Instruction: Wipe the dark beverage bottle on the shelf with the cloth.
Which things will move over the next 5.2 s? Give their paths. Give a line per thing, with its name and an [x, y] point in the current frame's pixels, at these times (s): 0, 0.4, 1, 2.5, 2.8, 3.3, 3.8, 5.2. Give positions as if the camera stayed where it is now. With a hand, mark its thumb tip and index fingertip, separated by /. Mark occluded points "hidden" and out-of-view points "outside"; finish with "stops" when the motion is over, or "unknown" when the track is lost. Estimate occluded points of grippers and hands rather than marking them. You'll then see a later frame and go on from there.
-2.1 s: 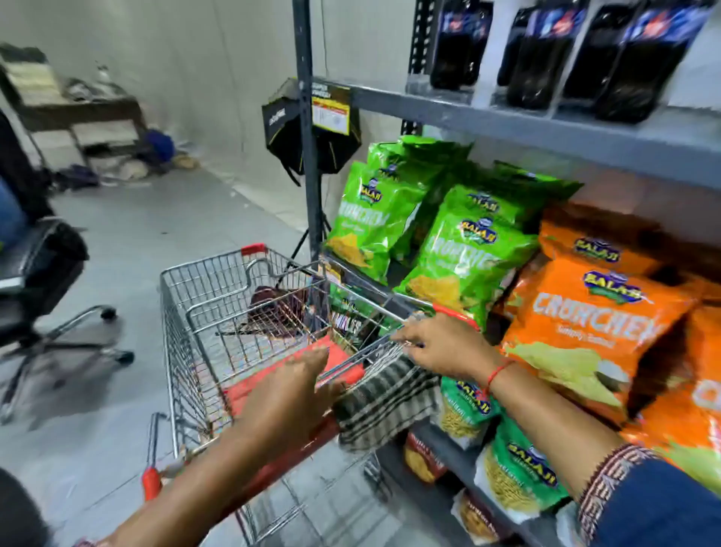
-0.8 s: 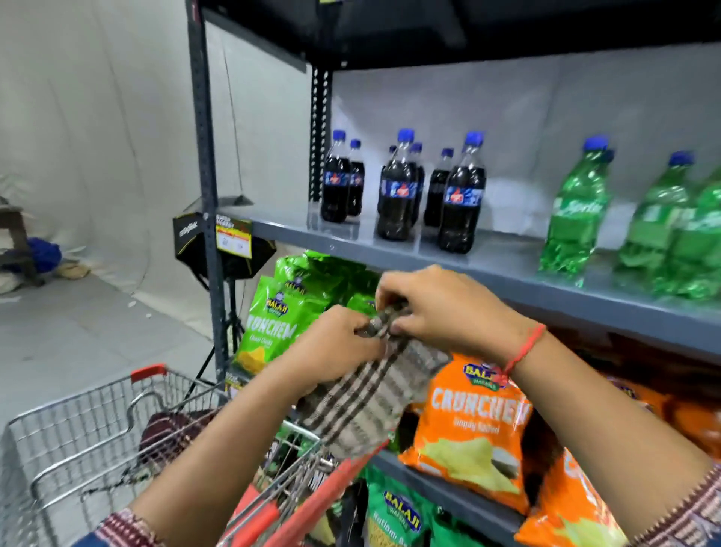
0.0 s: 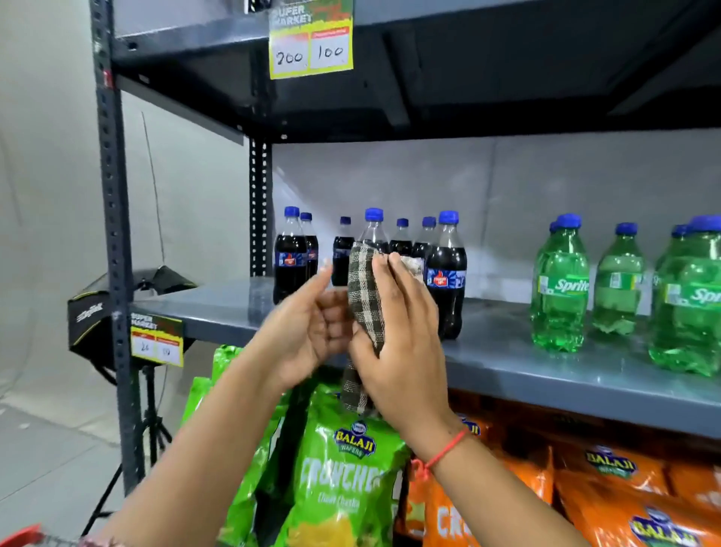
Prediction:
checkered cloth: [365, 316] [353, 269] [358, 283] [358, 300] [360, 292] [357, 296] [409, 284] [428, 303]
left hand: [331, 253]/[363, 281] [385, 189]/[385, 200] [385, 206]/[390, 208] [385, 206]/[389, 210] [385, 206]/[390, 210] [384, 206]/[389, 208] [386, 179]/[383, 190] [458, 209]/[457, 215]
right hand: [363, 322]/[382, 253] [355, 295]/[354, 234] [343, 297]/[336, 251] [368, 297]/[339, 270] [365, 295]/[338, 268] [368, 296]/[343, 272] [443, 280]/[408, 249] [435, 307]/[421, 272]

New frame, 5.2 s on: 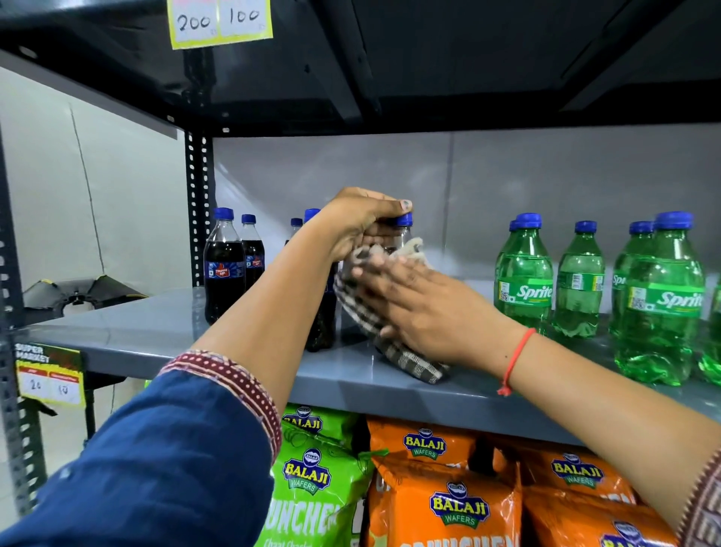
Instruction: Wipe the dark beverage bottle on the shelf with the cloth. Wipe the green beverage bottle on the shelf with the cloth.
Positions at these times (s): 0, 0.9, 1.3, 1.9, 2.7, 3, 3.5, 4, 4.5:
checkered cloth: [377, 318] [382, 300] [379, 310] [378, 309] [521, 323] [514, 316] [516, 293] [510, 300] [506, 316]
left hand: [409, 208]/[409, 214] [410, 208]/[409, 216] [411, 207]/[410, 213] [410, 207]/[411, 213] [554, 190]/[547, 200] [542, 213]/[542, 216] stops
right hand: [387, 321]/[370, 282] [395, 317]/[382, 270] [394, 325]/[380, 281] [410, 331]/[382, 289] [564, 318]/[529, 282] [535, 325]/[528, 273] [530, 313]/[526, 257] [526, 316]/[520, 262] [525, 319]/[516, 265]

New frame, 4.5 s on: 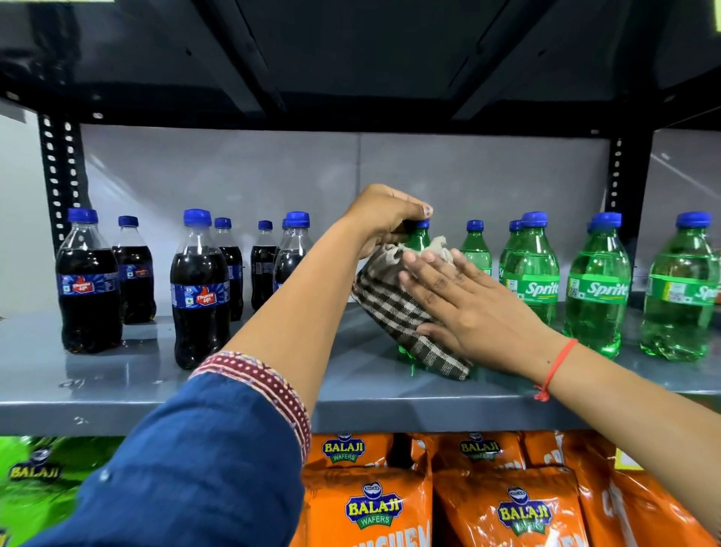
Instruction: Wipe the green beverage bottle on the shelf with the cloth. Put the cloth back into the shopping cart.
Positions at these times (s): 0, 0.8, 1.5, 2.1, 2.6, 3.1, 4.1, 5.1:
checkered cloth: [403, 314] [450, 326] [435, 409] outside outside outside outside outside
left hand: [429, 215]/[431, 215] [427, 208]/[433, 212] [370, 390]/[375, 365] outside outside outside outside outside
right hand: [420, 315]/[411, 264] [496, 333]/[450, 289] [445, 406]/[403, 351] outside outside outside outside outside

